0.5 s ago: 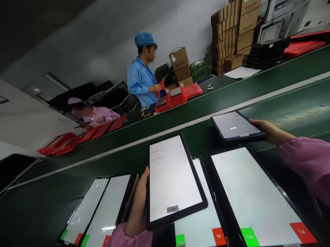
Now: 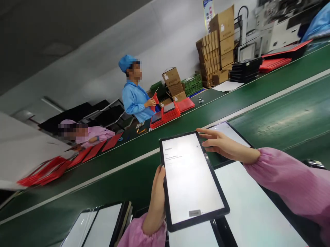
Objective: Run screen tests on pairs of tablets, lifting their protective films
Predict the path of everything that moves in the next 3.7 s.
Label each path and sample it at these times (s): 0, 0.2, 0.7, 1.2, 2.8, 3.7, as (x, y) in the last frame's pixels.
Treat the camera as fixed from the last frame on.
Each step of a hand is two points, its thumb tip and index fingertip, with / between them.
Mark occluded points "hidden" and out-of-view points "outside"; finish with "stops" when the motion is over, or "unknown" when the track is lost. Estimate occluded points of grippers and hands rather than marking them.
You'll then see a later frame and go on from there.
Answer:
black tablet: (189, 186) (198, 177) (220, 134) (259, 134) stops
clear protective film: (255, 209) (255, 209) (255, 209) (255, 209) (244, 233) (221, 149)
right hand: (200, 142)/(196, 130) (202, 143)/(199, 129) (324, 147)/(299, 141) (308, 192)/(293, 190) outside (235, 142)/(236, 144)

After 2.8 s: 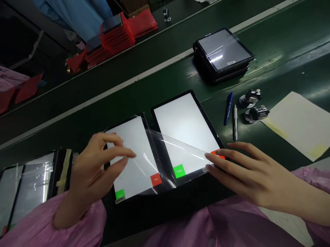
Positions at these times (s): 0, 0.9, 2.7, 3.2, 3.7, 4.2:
clear protective film: (173, 152) (168, 78) (184, 139) stops
clear protective film: (135, 161) (135, 161) (107, 177) (127, 150) (124, 97) (123, 102)
left hand: (124, 154)/(134, 159) (133, 117)/(135, 117) (34, 186)/(40, 187) (77, 142)/(101, 133) (85, 174)/(108, 151) (90, 172)/(105, 152)
right hand: (225, 170)/(209, 170) (183, 62)/(185, 65) (149, 221)/(155, 217) (124, 128)/(122, 133) (107, 88)/(118, 86) (119, 98)/(118, 98)

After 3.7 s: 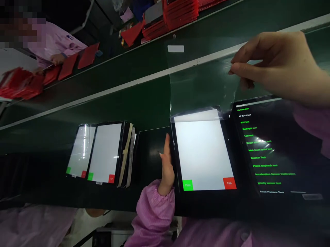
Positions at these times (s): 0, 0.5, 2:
clear protective film: (201, 82) (199, 87) (193, 124)
left hand: (158, 152)/(167, 134) (162, 151)/(167, 135) (197, 191)/(194, 185)
right hand: (226, 71)/(240, 71) (229, 85)/(240, 86) (232, 133)/(234, 130)

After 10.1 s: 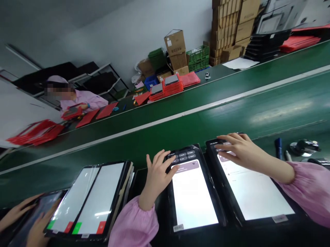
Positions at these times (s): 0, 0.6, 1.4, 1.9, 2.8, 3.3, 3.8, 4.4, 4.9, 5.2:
black tablet: (193, 191) (193, 191) (193, 191) (193, 191) (193, 191) (195, 190) (172, 131) (180, 128) stops
black tablet: (250, 180) (250, 180) (250, 180) (250, 180) (250, 180) (238, 155) (229, 136) (221, 120) stops
clear protective film: (250, 180) (250, 180) (250, 180) (250, 180) (250, 180) (238, 155) (229, 136) (221, 120) stops
clear protective film: (193, 191) (193, 191) (193, 191) (193, 191) (193, 191) (195, 190) (172, 131) (180, 128) stops
clear protective film: hidden hidden hidden hidden hidden hidden (248, 181) (248, 181) (258, 216) (249, 209)
left hand: (175, 164)/(175, 157) (172, 164)/(174, 157) (196, 166)/(193, 154) (200, 171)/(196, 160) (166, 184)/(162, 182) (172, 181)/(171, 182) (162, 124)/(161, 131) (166, 148)/(175, 154) (239, 241)/(228, 213) unknown
right hand: (219, 151)/(214, 149) (222, 147)/(217, 147) (244, 138)/(238, 128) (246, 141)/(239, 128) unknown

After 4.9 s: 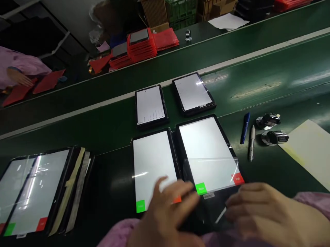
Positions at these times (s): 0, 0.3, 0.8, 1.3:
clear protective film: (214, 189) (207, 184) (197, 178) (196, 173)

